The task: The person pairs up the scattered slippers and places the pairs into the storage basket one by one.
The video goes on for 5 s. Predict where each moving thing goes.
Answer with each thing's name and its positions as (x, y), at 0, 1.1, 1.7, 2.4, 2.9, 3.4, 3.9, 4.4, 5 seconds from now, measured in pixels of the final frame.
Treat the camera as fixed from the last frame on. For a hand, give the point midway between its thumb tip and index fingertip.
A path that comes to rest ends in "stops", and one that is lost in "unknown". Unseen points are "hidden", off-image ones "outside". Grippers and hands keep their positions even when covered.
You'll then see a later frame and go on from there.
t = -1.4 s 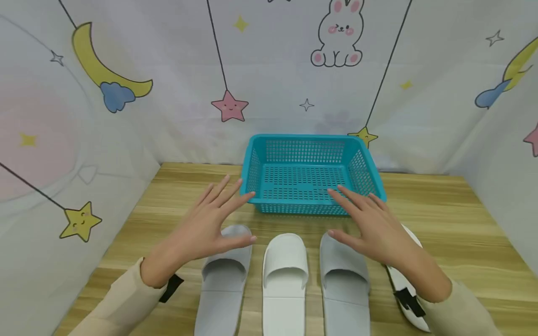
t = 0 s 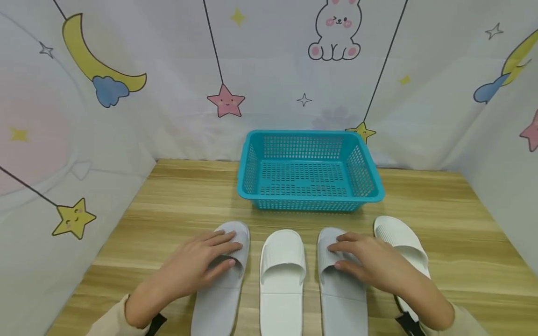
gray slipper: (220, 284) (220, 283) (221, 282) (212, 266) (208, 257) stops
left hand: (235, 252) (230, 251) (233, 248) (196, 230) (186, 234) (202, 229) (196, 251) stops

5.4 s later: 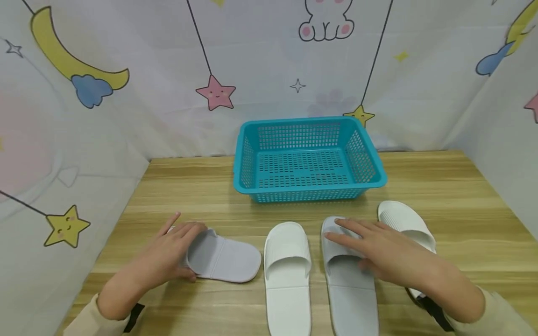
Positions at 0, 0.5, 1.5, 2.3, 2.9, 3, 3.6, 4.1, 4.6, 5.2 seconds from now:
gray slipper: (211, 257) (211, 257) (211, 257) (211, 257) (210, 241) (216, 240) (247, 245) stops
gray slipper: (351, 279) (350, 278) (334, 278) (334, 283) (333, 284) (333, 285) (335, 285) (332, 289) (331, 273) (329, 245)
left hand: (198, 251) (200, 252) (200, 252) (200, 252) (198, 239) (203, 238) (232, 244) (235, 242) (235, 241) (243, 245)
right hand: (339, 245) (344, 252) (337, 257) (340, 269) (337, 270) (337, 270) (340, 269) (338, 272) (341, 261) (341, 238)

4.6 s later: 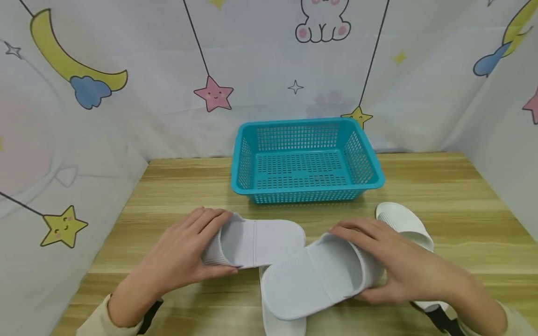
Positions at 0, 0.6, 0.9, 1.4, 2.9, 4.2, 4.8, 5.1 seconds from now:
gray slipper: (244, 244) (246, 246) (249, 246) (243, 248) (250, 251) (280, 250) (281, 250) (289, 243)
gray slipper: (326, 274) (324, 246) (322, 244) (315, 247) (308, 244) (317, 251) (320, 250) (327, 243)
left hand: (231, 242) (239, 245) (243, 246) (247, 248) (262, 247) (281, 256) (282, 251) (277, 240)
right hand: (337, 262) (337, 239) (334, 238) (327, 241) (316, 237) (298, 251) (299, 248) (307, 244)

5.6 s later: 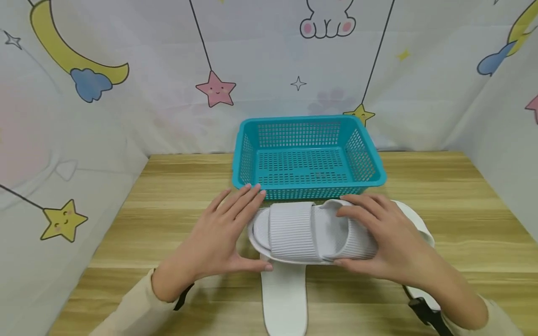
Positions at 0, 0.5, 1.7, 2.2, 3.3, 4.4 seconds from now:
gray slipper: (311, 232) (322, 230) (326, 219) (329, 206) (326, 181) (312, 154)
gray slipper: (348, 236) (361, 234) (366, 223) (368, 210) (359, 182) (340, 154)
left hand: (262, 229) (255, 214) (260, 211) (260, 210) unknown
right hand: (328, 236) (343, 234) (348, 221) (353, 211) (347, 181) (327, 154)

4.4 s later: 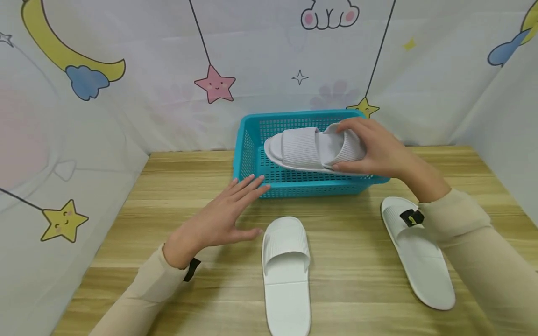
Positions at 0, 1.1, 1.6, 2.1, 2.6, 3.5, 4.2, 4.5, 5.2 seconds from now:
gray slipper: (314, 151) (297, 143) (296, 144) (295, 151) stops
gray slipper: (343, 151) (320, 142) (317, 140) (313, 146) stops
right hand: (329, 151) (310, 143) (308, 142) (307, 148) (309, 151) (310, 147) stops

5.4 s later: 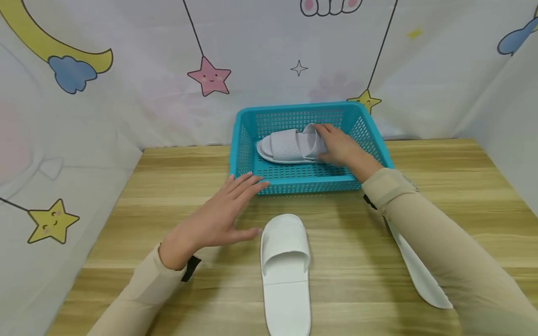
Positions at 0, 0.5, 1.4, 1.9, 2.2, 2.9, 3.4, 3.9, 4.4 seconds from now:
white slipper: (286, 276) (286, 276) (286, 276) (286, 276) (286, 276) (286, 276) (286, 276) (283, 277) (267, 270)
left hand: (260, 206) (258, 205) (257, 206) (260, 231) (267, 241) (280, 247) (282, 248) (280, 245) (260, 232)
right hand: (310, 142) (310, 139) (328, 152) (336, 184) (344, 199) (364, 212) (365, 214) (361, 215) (358, 215)

